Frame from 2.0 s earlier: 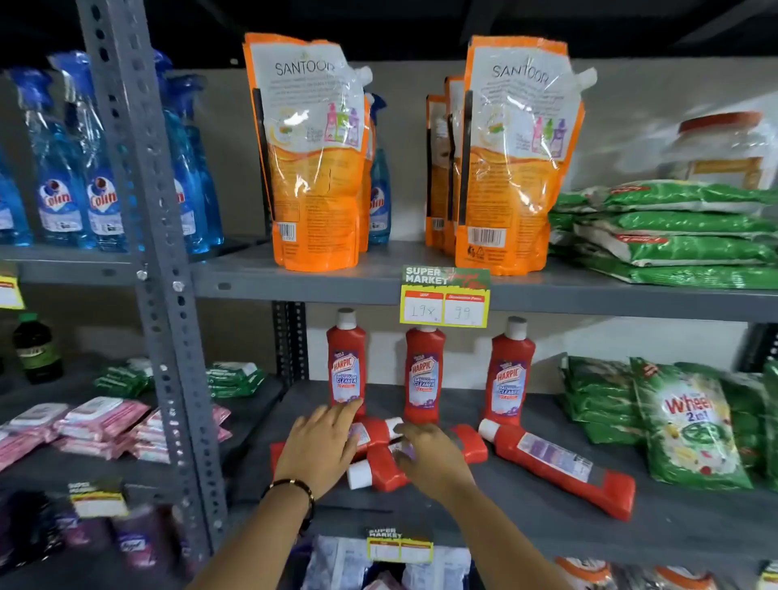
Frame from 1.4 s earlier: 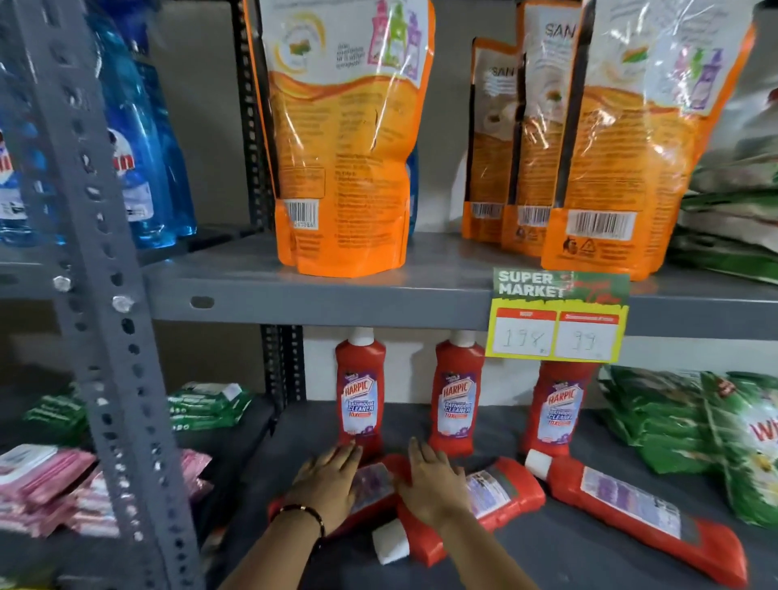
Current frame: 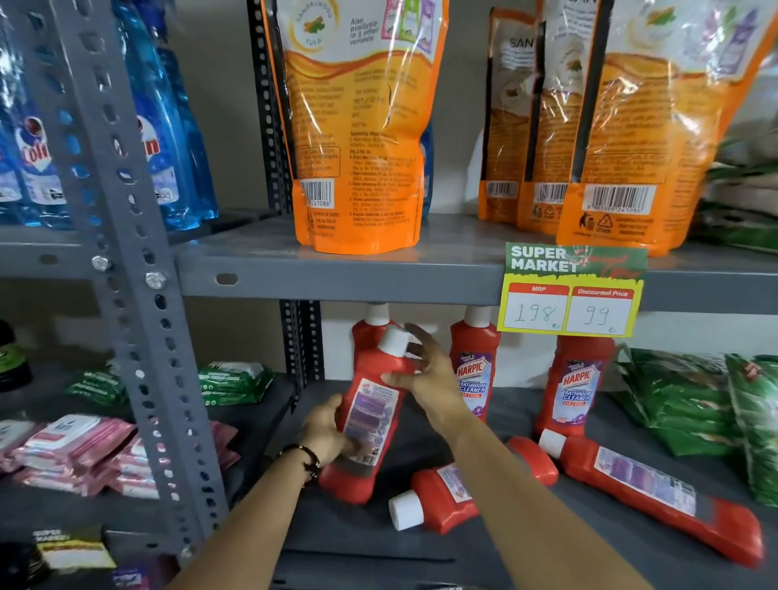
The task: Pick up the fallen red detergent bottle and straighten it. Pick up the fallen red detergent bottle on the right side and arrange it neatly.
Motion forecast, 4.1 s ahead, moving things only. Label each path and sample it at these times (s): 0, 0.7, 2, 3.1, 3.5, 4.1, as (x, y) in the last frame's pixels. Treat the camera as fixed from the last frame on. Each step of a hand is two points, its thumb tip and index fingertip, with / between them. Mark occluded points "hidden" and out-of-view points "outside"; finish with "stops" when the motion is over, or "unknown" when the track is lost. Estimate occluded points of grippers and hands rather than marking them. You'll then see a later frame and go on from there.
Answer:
red Harpic detergent bottle: (370, 417) (362, 404) (377, 403) stops
red Harpic detergent bottle: (472, 483) (472, 483) (472, 483) (480, 479) (495, 474) (494, 422)
left hand: (370, 456)/(361, 414) (382, 431)/(348, 421) (384, 443)/(369, 411) (469, 536)/(436, 457) (453, 495)/(458, 442) (475, 385)/(497, 387)
right hand: (384, 381)/(400, 329) (368, 382)/(385, 347) (384, 388)/(388, 358) (497, 473)/(493, 437) (515, 485)/(507, 449) (493, 452)/(495, 424)

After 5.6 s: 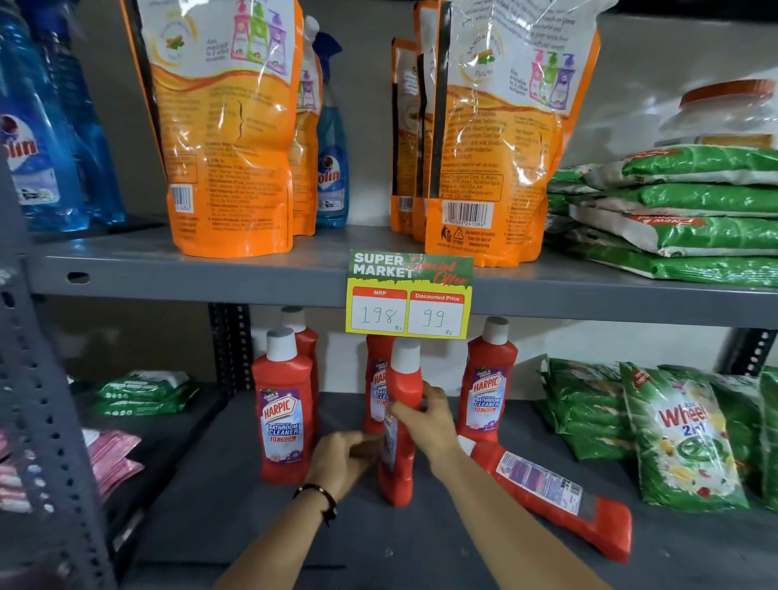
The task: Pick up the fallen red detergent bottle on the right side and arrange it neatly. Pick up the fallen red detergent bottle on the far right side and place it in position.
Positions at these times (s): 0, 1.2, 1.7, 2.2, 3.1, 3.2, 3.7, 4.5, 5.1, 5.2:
red Harpic detergent bottle: (542, 489) (542, 489) (540, 489) (531, 487) (522, 442) (525, 428) (515, 426) (517, 423) (513, 413) (509, 417)
left hand: (368, 457)/(383, 443) (368, 427)/(375, 433) (456, 455)/(462, 438) (518, 471)/(482, 433) (528, 401)/(500, 358) (541, 395)/(527, 342) (536, 399)/(526, 343) (492, 435)/(517, 439) (531, 445)/(497, 415) (532, 446)/(496, 416)
right hand: (384, 407)/(396, 389) (408, 400)/(406, 384) (532, 461)/(522, 435) (553, 513)/(556, 460) (519, 492)/(551, 431) (508, 478)/(543, 425) (501, 470)/(519, 439) (496, 406)/(527, 382) (516, 387)/(521, 364) (511, 393)/(513, 366)

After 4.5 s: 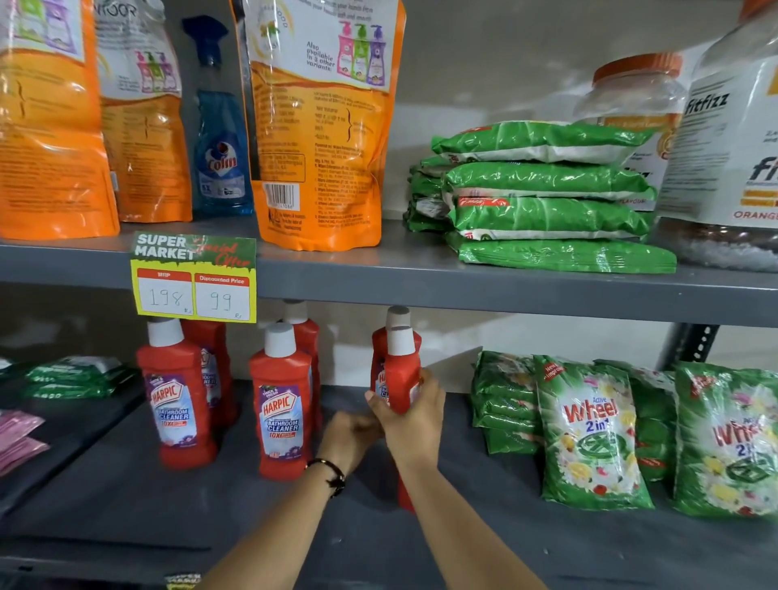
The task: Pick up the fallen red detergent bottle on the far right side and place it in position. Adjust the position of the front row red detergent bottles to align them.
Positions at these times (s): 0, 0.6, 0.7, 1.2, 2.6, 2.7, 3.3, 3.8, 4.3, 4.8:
red Harpic detergent bottle: (175, 397) (175, 397) (175, 397) (175, 397) (175, 397) (175, 397) (175, 395) (189, 396) (182, 402) (156, 422)
left hand: (376, 425)/(394, 430) (404, 435)/(389, 405) (400, 436)/(384, 407) (402, 440)/(386, 412) (259, 377)/(263, 364) (216, 375)/(219, 363) (138, 371)/(131, 341) (161, 384)/(165, 359) (151, 391)/(155, 365) (119, 409)/(128, 380)
right hand: (369, 396)/(412, 373) (393, 377)/(412, 354) (389, 382)/(403, 356) (393, 393)/(404, 363) (291, 407)/(286, 404) (252, 407)/(244, 405) (168, 386)/(188, 353) (168, 387)/(184, 362) (162, 395)/(175, 373) (132, 418)/(150, 392)

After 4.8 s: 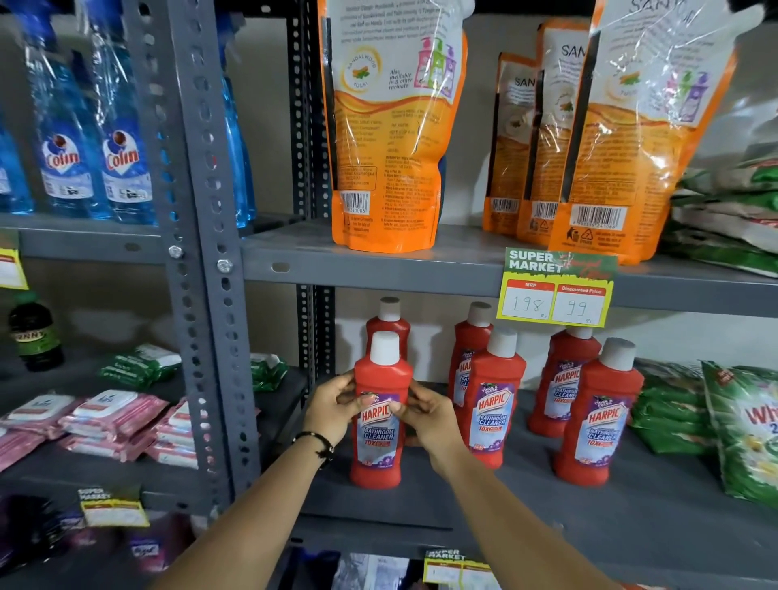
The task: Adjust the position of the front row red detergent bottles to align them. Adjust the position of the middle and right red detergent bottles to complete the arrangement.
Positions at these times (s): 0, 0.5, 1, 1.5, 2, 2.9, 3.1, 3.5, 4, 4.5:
red Harpic detergent bottle: (381, 414) (378, 426) (378, 428) (378, 427) (376, 429) (377, 432) (376, 431) (369, 426) stops
left hand: (375, 400)/(368, 375) (374, 411)/(368, 388) (372, 413)/(368, 391) (373, 411)/(365, 389) (381, 411)/(369, 391) (383, 416)/(367, 394) (374, 417)/(358, 386) (446, 374)/(447, 370) (492, 374)/(480, 345) (487, 391)/(477, 371)
right hand: (389, 409)/(390, 386) (387, 421)/(390, 395) (389, 422)/(392, 396) (389, 422)/(395, 394) (385, 427)/(389, 404) (385, 429)/(389, 405) (387, 428)/(392, 400) (474, 404)/(473, 395) (512, 380)/(528, 348) (500, 393)/(510, 361)

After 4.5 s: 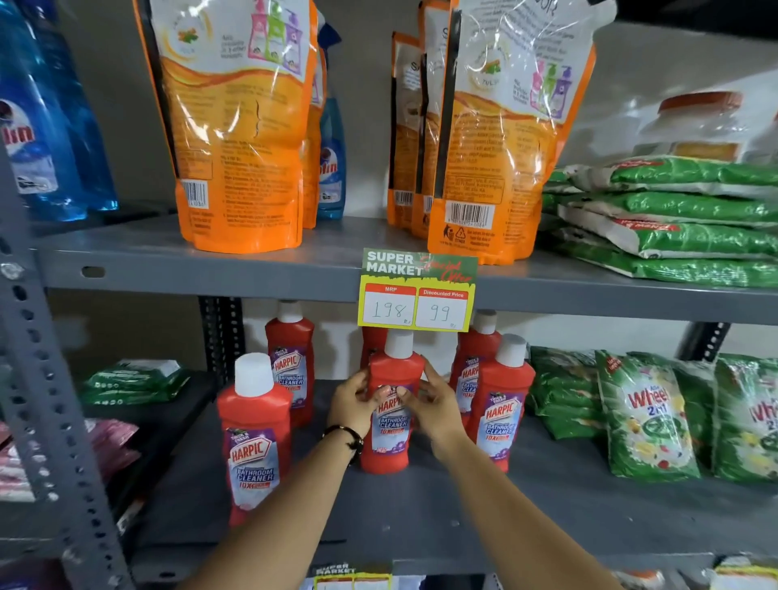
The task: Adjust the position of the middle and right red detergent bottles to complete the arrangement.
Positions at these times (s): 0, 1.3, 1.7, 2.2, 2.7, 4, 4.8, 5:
red Harpic detergent bottle: (391, 405) (388, 453) stops
left hand: (385, 393)/(378, 373) (379, 434)/(370, 411) (374, 432)/(366, 412) (377, 435)/(364, 409) (377, 434)/(365, 409) (373, 435)/(364, 414) (391, 418)/(393, 408) (444, 402)/(450, 395)
right hand: (399, 394)/(411, 361) (397, 436)/(413, 398) (392, 434)/(408, 396) (392, 436)/(403, 407) (393, 438)/(401, 409) (393, 440)/(399, 414) (454, 438)/(449, 423) (477, 421)/(470, 407)

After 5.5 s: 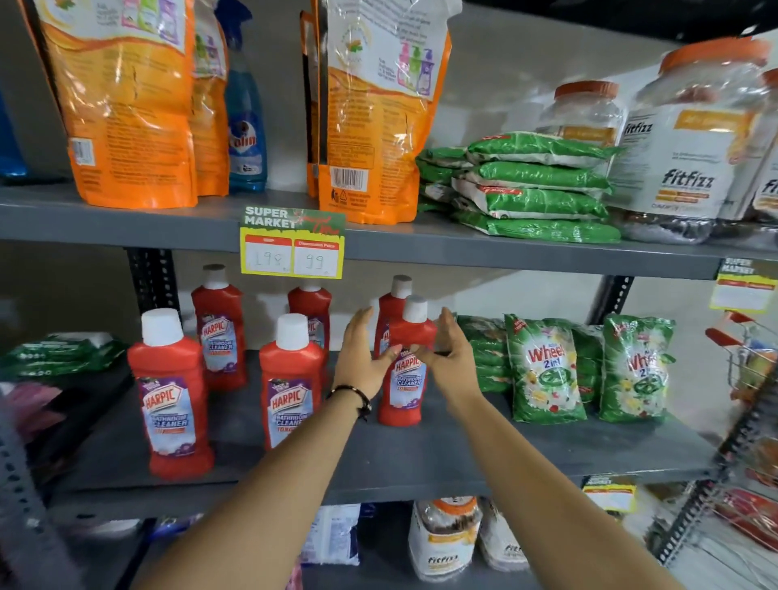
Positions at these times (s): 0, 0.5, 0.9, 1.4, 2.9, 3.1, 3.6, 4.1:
red Harpic detergent bottle: (407, 365) (409, 363) (411, 362) (414, 388) (410, 397) stops
left hand: (401, 349)/(373, 310) (410, 360)/(397, 342) (411, 359)/(399, 346) (416, 380)/(397, 363) (409, 391)/(390, 372) (411, 391)/(392, 376) (415, 393)/(391, 374) (413, 397)/(392, 378)
right hand: (415, 351)/(440, 314) (411, 366)/(417, 346) (416, 365)/(419, 347) (417, 386)/(420, 367) (415, 392)/(427, 365) (414, 396)/(418, 373) (415, 397)/(420, 379) (419, 406)/(425, 390)

